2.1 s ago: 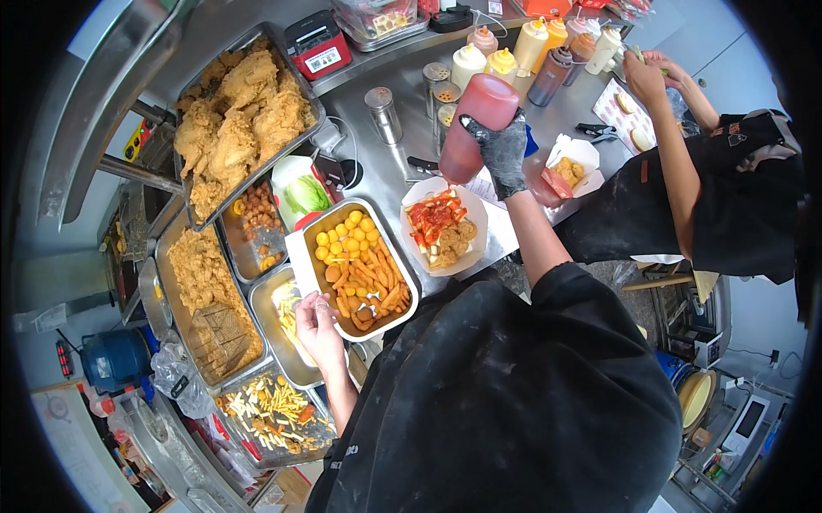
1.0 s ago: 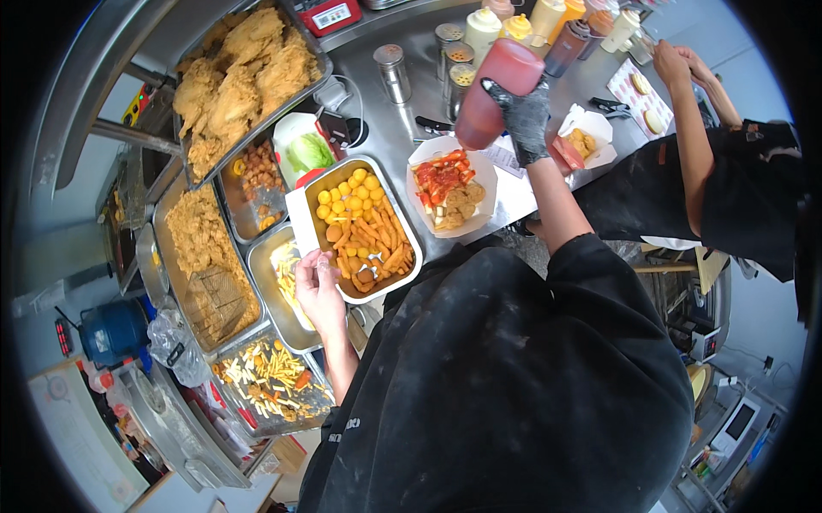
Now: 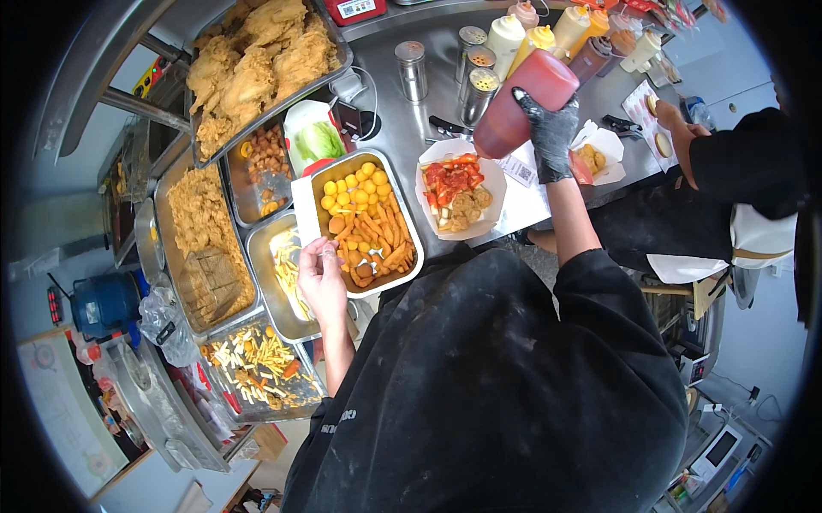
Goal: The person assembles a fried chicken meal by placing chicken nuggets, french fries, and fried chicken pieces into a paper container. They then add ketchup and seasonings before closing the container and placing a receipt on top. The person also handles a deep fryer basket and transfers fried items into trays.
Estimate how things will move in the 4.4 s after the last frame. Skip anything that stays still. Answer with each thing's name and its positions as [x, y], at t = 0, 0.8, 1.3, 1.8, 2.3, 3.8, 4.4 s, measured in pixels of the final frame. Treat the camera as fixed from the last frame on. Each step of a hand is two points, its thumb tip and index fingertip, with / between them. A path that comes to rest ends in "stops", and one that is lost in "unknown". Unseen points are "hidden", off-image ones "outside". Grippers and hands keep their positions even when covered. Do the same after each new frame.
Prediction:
large red ketchup squeeze bottle: [524, 105] [488, 99] [507, 117] [483, 127] [515, 130] [551, 40] [548, 21]
left hand: [328, 247]/[324, 239] [332, 244]/[330, 235] [340, 240]/[336, 231] [345, 236]/[343, 226] [346, 238]/[342, 228] [391, 197]/[388, 193] [375, 254]/[370, 247]
right hand: [515, 91]/[551, 78] [478, 88]/[520, 69] [500, 105]/[540, 83] [474, 120]/[511, 93] [512, 118]/[539, 102] [567, 38]/[557, 36] [540, 65]/[534, 60]

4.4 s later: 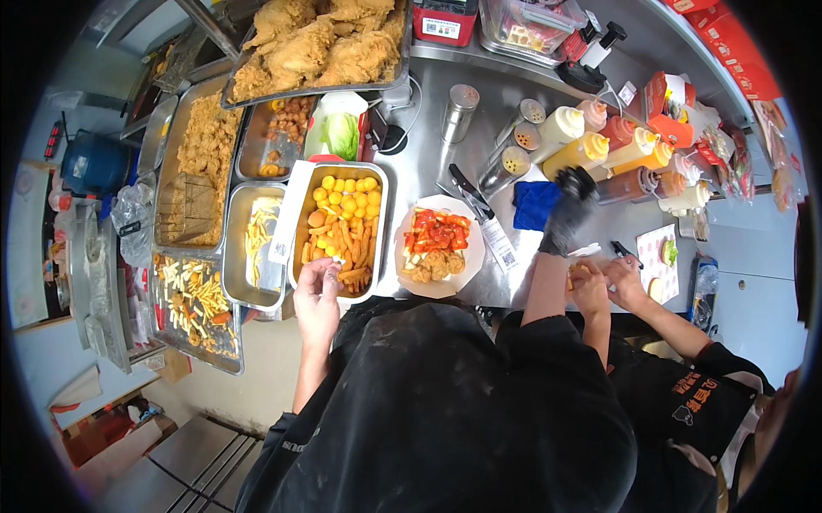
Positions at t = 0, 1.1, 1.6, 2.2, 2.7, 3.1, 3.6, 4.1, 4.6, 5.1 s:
stainless steel seasoning shaker: [520, 124] [465, 185] [428, 186] [433, 195] [431, 207] [430, 208] [461, 187] [470, 212] [494, 207] [492, 202]
left hand: [331, 271]/[331, 262] [399, 197]/[419, 207] [442, 213]/[417, 181] [450, 240]/[427, 189] [450, 250]/[432, 197] [446, 247]/[433, 189] [475, 249]/[461, 174] [487, 252]/[478, 191] [497, 260]/[486, 210] [496, 261]/[487, 205]
right hand: [579, 171]/[577, 162] [455, 219]/[476, 165] [469, 198]/[470, 163] [440, 194]/[434, 160] [436, 196]/[431, 166] [454, 194]/[446, 171] [505, 168]/[511, 137] [495, 199]/[486, 167] [521, 213]/[511, 181] [527, 212]/[517, 179]

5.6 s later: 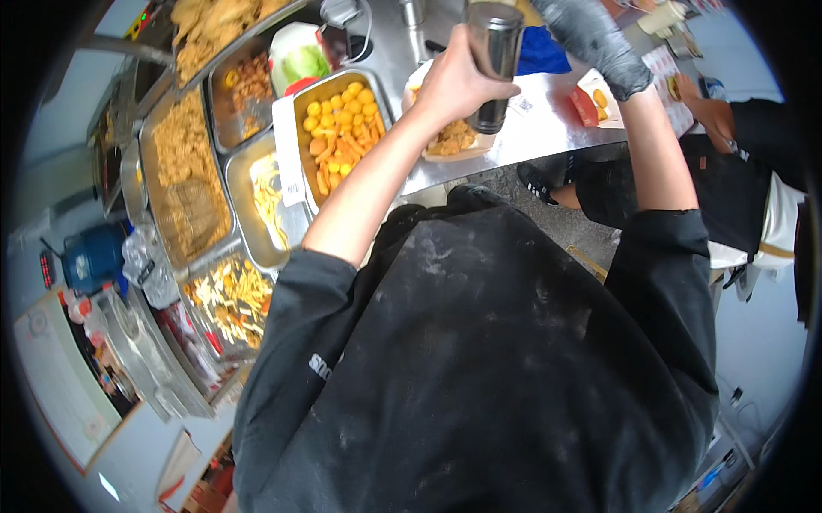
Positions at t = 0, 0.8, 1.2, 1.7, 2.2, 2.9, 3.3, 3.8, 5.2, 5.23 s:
stainless steel seasoning shaker: [492, 67] [475, 89] [464, 96] [451, 93] [454, 84] [451, 71] [457, 48] [486, 48] [409, 84] [413, 83]
left hand: [515, 96]/[472, 51] [499, 108]/[464, 54] [475, 113]/[437, 74] [461, 102]/[427, 65] [460, 100]/[434, 63] [459, 74]/[425, 32] [471, 74]/[444, 30] [500, 74]/[471, 26] [393, 72]/[399, 76] [393, 69]/[403, 73]
right hand: [535, 16]/outside [480, 41]/[441, 16] [436, 47]/[399, 24] [414, 44]/[386, 19] [406, 39]/[394, 23] [421, 13]/outside [439, 1]/outside outside [523, 84]/[507, 71] [516, 91]/[502, 75]

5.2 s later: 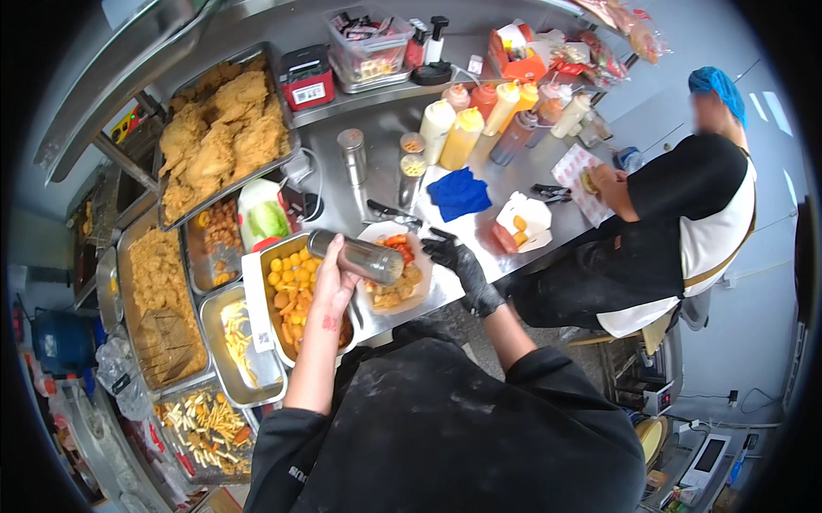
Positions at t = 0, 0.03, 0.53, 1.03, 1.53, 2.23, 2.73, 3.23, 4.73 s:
stainless steel seasoning shaker: [356, 256] [359, 255] [414, 247] [462, 162] [438, 152] stops
left hand: [343, 238]/[347, 239] [342, 235]/[350, 237] [379, 230]/[390, 233] [306, 317]/[317, 312] [379, 321]/[362, 314] [375, 293]/[348, 283] [395, 243]/[385, 240] [380, 268]/[370, 265] [405, 299]/[381, 272]
right hand: [447, 237]/[434, 225] [441, 244]/[430, 229] [402, 272]/[413, 232] [455, 171]/[471, 156] [442, 167]/[451, 156] [428, 258]/[424, 254] [422, 318]/[425, 311] [412, 291]/[396, 267] [408, 296]/[397, 258]

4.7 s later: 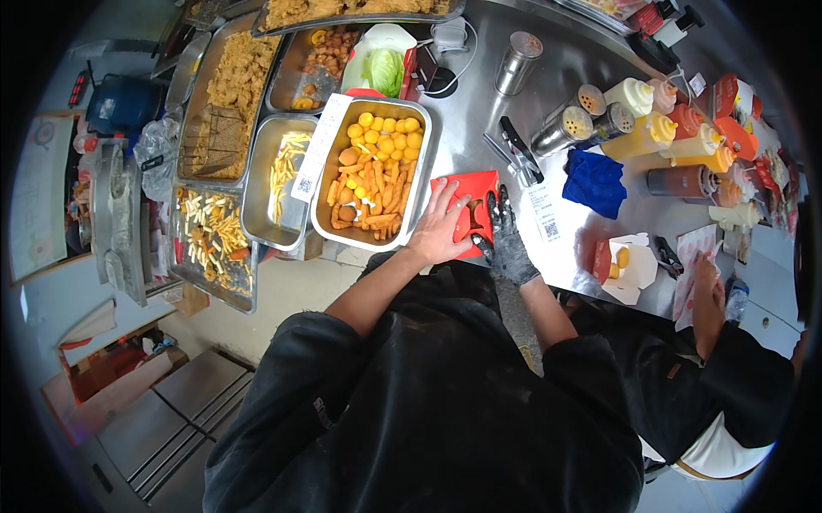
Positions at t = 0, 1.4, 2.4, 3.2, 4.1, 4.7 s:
left hand: [469, 239]/[466, 197] [455, 215]/[462, 194] [459, 206]/[462, 192] [452, 208]/[457, 192] [380, 188]/[382, 180] [325, 162]/[313, 159]
right hand: [475, 238]/[492, 195] [483, 208]/[482, 180] [486, 211]/[482, 185] [666, 34]/[677, 39] [475, 216]/[482, 213] [487, 222]/[492, 210]

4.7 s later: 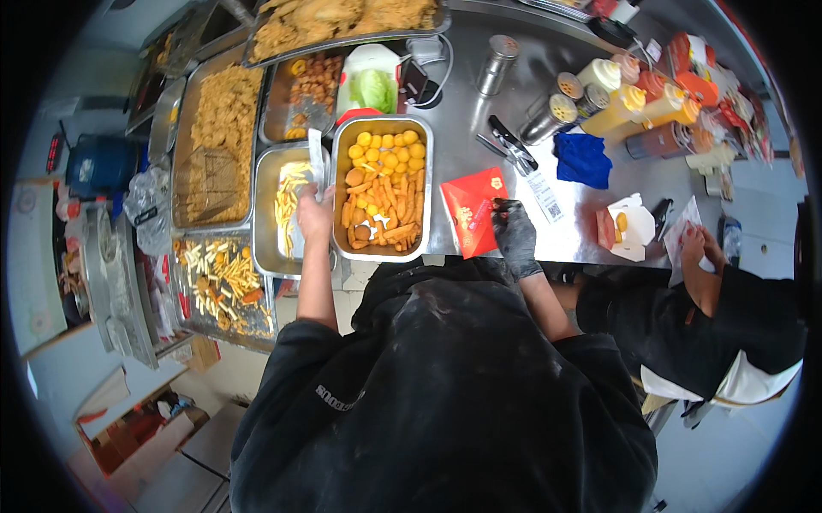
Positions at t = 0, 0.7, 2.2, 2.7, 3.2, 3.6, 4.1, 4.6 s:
long white receipt with QR code: [316, 164] [293, 186] [461, 217] [461, 217] hidden hidden hidden hidden
curled white order receipt: hidden hidden outside [318, 397] [306, 441] [271, 450] [226, 400] [193, 404]
left hand: [329, 188]/[315, 187] [310, 204]/[285, 197] [377, 301]/[365, 295] [350, 402]/[334, 390] [340, 446]/[333, 437] [306, 458]/[299, 452] [389, 448]/[393, 447] [267, 426]/[270, 424]
right hand: [496, 215]/[498, 203] [499, 237]/[501, 221] outside [337, 392]/[308, 376] [281, 423]/[269, 420] [242, 436]/[236, 435] [220, 390]/[216, 389] [186, 389]/[183, 385]

